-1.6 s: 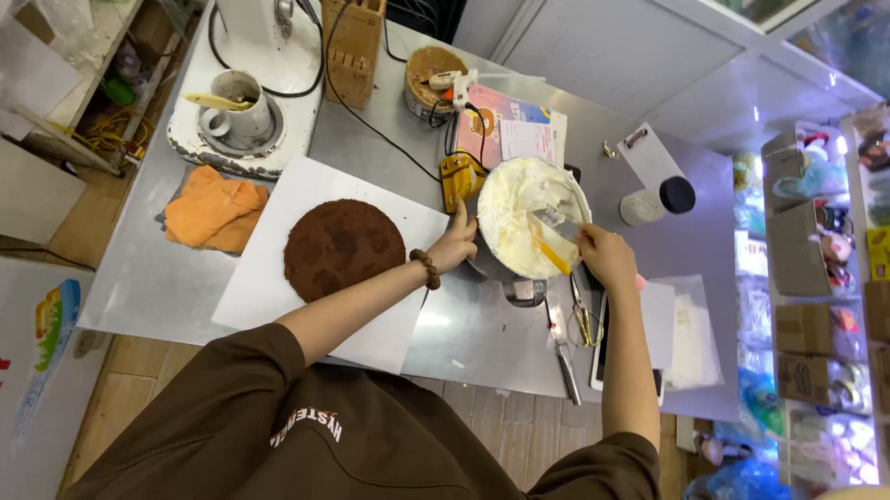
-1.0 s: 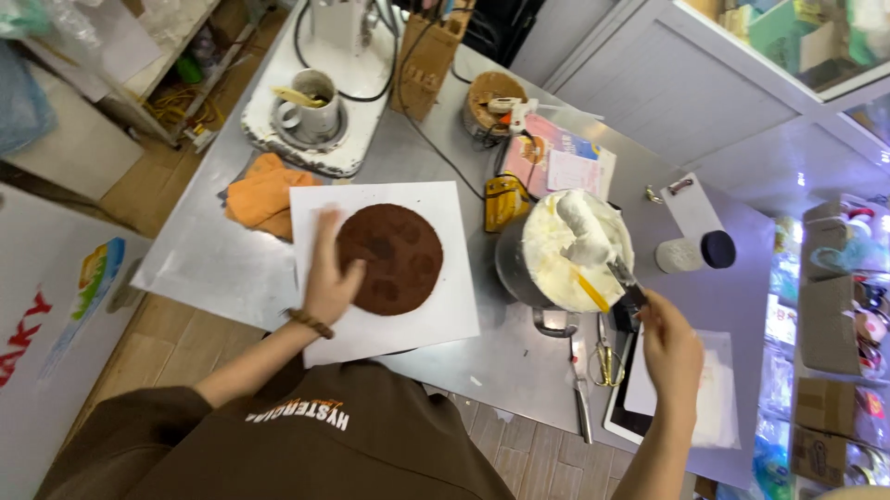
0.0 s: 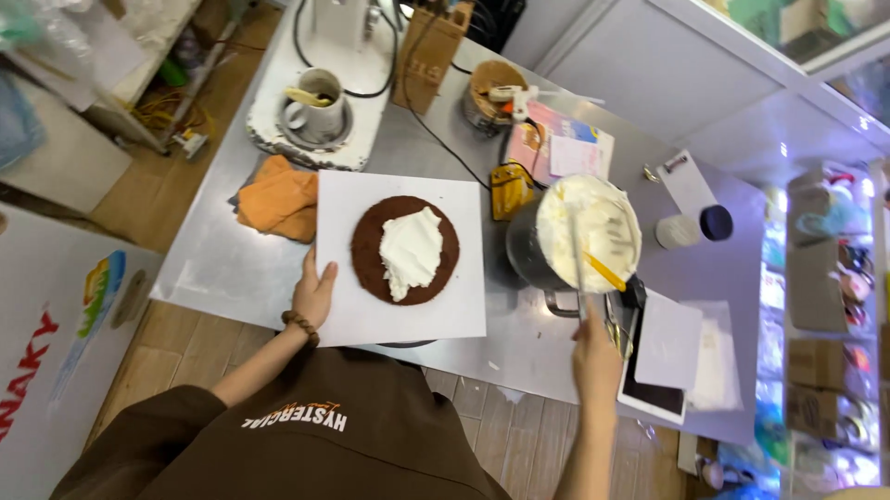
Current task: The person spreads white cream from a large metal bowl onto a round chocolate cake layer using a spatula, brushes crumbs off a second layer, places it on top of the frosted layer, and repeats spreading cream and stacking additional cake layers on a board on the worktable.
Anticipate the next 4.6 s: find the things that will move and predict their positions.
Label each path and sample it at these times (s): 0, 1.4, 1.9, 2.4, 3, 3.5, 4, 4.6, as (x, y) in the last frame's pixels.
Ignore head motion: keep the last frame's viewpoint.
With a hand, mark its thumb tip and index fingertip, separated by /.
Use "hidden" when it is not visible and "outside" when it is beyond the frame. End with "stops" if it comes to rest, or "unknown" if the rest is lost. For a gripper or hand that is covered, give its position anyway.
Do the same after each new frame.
pink-handled metal icing spatula: (580, 271) (469, 275) (450, 289) (443, 269) (439, 290) (454, 272) (612, 250) (596, 255)
right hand: (585, 327)/(587, 300) (494, 328)/(486, 300) (482, 324)/(473, 301) (474, 311)/(464, 288) (470, 335)/(460, 312) (481, 317)/(470, 296) (621, 293)/(626, 263) (606, 263)/(595, 264)

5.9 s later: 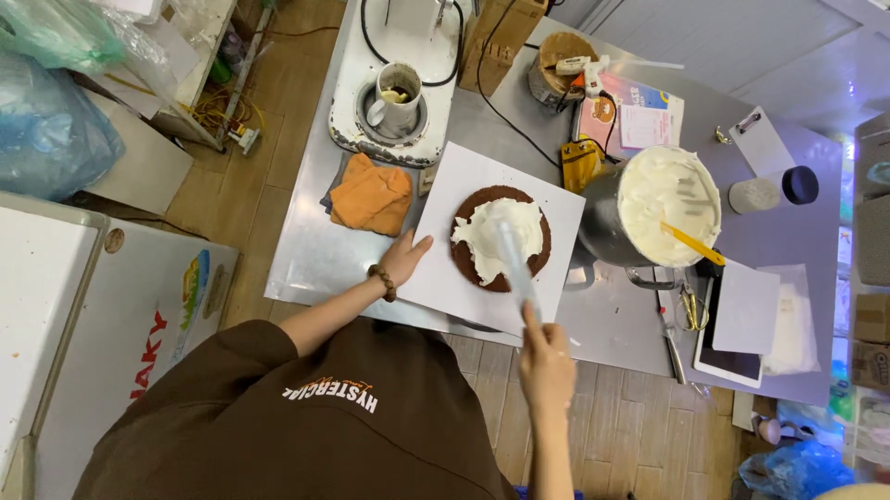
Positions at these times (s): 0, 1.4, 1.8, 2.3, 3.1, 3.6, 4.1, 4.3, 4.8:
pink-handled metal icing spatula: (520, 278) (530, 276) (528, 278) (507, 293) (528, 254) (558, 240) (556, 259) (536, 254) (509, 273)
square white cake board: (494, 242) (494, 238) (493, 245) (496, 245) (492, 243) (495, 242) (465, 231) (455, 230) (454, 228)
round chocolate cake layer: (501, 237) (502, 236) (499, 241) (501, 241) (500, 239) (504, 236) (473, 225) (461, 224) (460, 220)
left hand: (430, 238)/(423, 235) (431, 249)/(423, 249) (430, 253)/(423, 249) (431, 251)/(425, 251) (429, 242)/(424, 240) (437, 227)/(436, 217) (405, 209)/(405, 202) (390, 190)/(398, 196) (385, 197)/(388, 195)
right hand: (532, 337)/(532, 306) (524, 329)/(528, 303) (521, 323)/(533, 300) (522, 340)/(523, 316) (535, 299)/(539, 277) (574, 285)/(574, 260) (575, 302)/(569, 280) (556, 299)/(555, 275) (530, 319)/(527, 299)

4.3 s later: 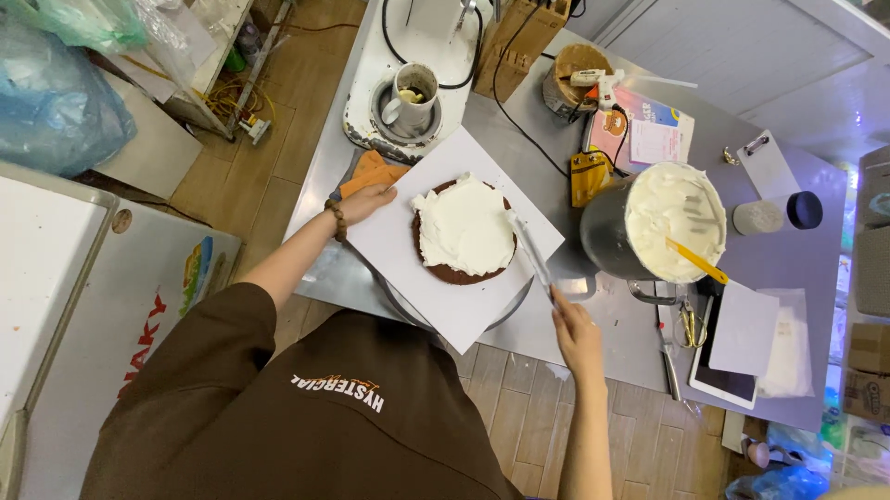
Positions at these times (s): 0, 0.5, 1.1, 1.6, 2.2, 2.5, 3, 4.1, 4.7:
pink-handled metal icing spatula: (538, 267) (509, 284) (482, 281) (517, 256) (669, 261) (623, 330) (500, 346) (297, 264) (328, 253)
square white cake board: (458, 236) (457, 234) (468, 233) (481, 236) (478, 237) (474, 236) (507, 219) stops
round chocolate cake layer: (464, 231) (464, 227) (473, 228) (487, 234) (484, 237) (482, 240) (495, 226) stops
left hand: (395, 192)/(403, 198) (390, 198)/(393, 196) (395, 242)/(394, 246) (409, 239)/(406, 243) (406, 241)/(403, 239) (403, 243)/(400, 238) (347, 252)/(334, 241) outside outside
right hand: (555, 313)/(555, 289) (528, 331)/(526, 311) (514, 331)/(512, 306) (529, 312)/(526, 287) (633, 290)/(657, 272) (589, 370)/(607, 350) (474, 387)/(467, 373) (289, 309)/(288, 292) (321, 292)/(316, 277)

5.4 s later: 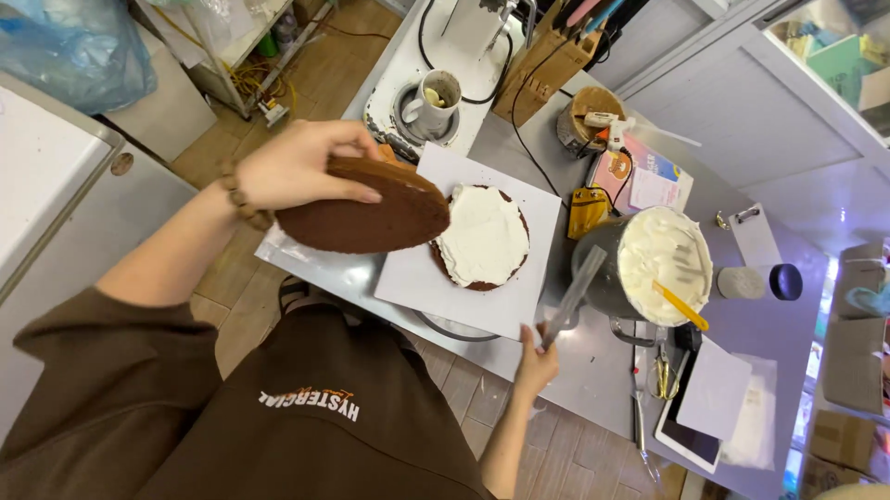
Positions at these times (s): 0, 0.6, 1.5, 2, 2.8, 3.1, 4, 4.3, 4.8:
pink-handled metal icing spatula: (569, 303) (563, 303) (565, 296) (564, 301) (358, 211) (392, 210) (388, 223) stops
round chocolate cake layer: (364, 206) (487, 233) (487, 232) (494, 235) (486, 238) stops
yellow-green pastry brush: hidden hidden hidden hidden (429, 107) (451, 84) (539, 206) (490, 279) (540, 236)
left hand: (373, 194)/(374, 159) (509, 204)/(502, 182) (508, 241)/(528, 220) (503, 245)/(524, 203) (395, 281)/(405, 276) (398, 290)/(408, 291) (389, 291)/(390, 299) (391, 290)/(400, 295) (390, 290)/(402, 293)
right hand: (527, 329)/(543, 325) (529, 325)/(533, 321) (533, 321)/(535, 318) (533, 326)/(534, 322) (433, 126)/(435, 84) (444, 74)/(451, 81) (569, 210)/(561, 213) (505, 301)/(509, 295) (558, 231)/(554, 238)

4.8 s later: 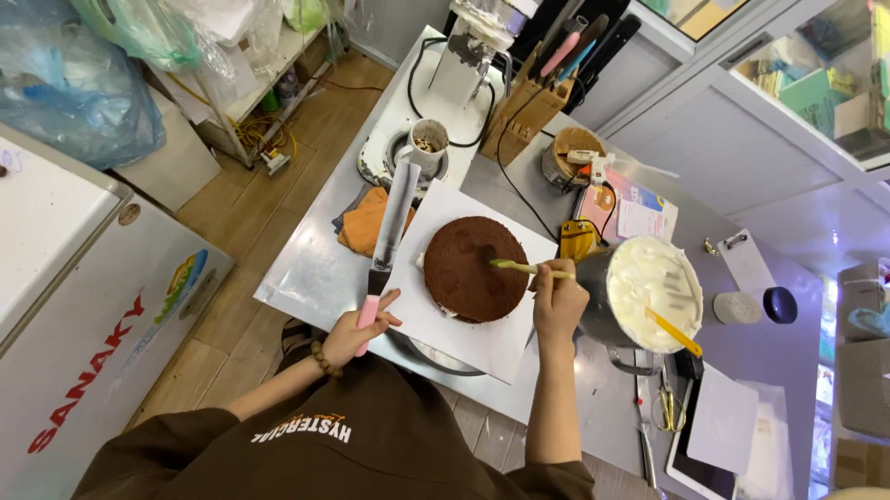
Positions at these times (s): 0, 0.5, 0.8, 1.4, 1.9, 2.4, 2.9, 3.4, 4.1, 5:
pink-handled metal icing spatula: (385, 256) (384, 253) (388, 255) (388, 243) (336, 241) (457, 260) (663, 330) (641, 314) (585, 319) (516, 290)
yellow-green pastry brush: (526, 267) (531, 258) (540, 266) (495, 268) (453, 133) (454, 145) stops
left hand: (386, 322)/(397, 326) (387, 321)/(398, 323) (389, 320)/(398, 324) (384, 315)/(392, 318) (357, 313)/(367, 313) (428, 350)/(430, 345) (409, 266)/(403, 240) (405, 272)/(404, 245) (411, 272)/(407, 258) (410, 275)/(403, 258)
right hand: (545, 262)/(542, 269) (553, 254)/(548, 260) (562, 259)/(563, 266) (518, 271)/(517, 272) (472, 125)/(472, 127) (445, 309)/(440, 322) (673, 364)/(678, 354) (635, 332)/(631, 323) (577, 373)/(588, 345) (528, 341)/(523, 319)

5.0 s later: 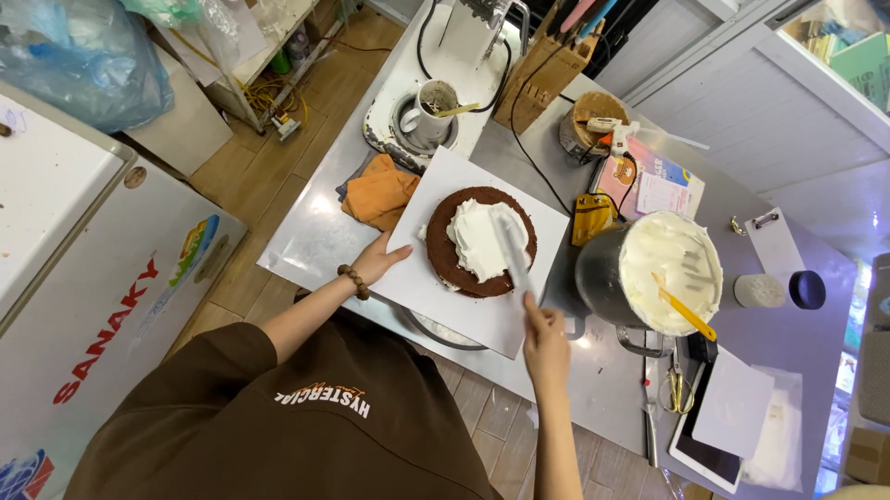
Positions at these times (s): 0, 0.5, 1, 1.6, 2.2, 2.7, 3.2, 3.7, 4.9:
pink-handled metal icing spatula: (517, 267) (486, 290) (525, 282) (512, 276) (555, 298) (663, 327) (729, 361) (697, 344) (512, 265)
right hand: (528, 319)/(524, 297) (514, 333)/(504, 315) (531, 331)/(531, 313) (530, 320)/(525, 302) (557, 346)/(558, 335) (679, 343)/(676, 342) (759, 384)/(743, 369) (725, 357)/(714, 360) (518, 326)/(518, 301)

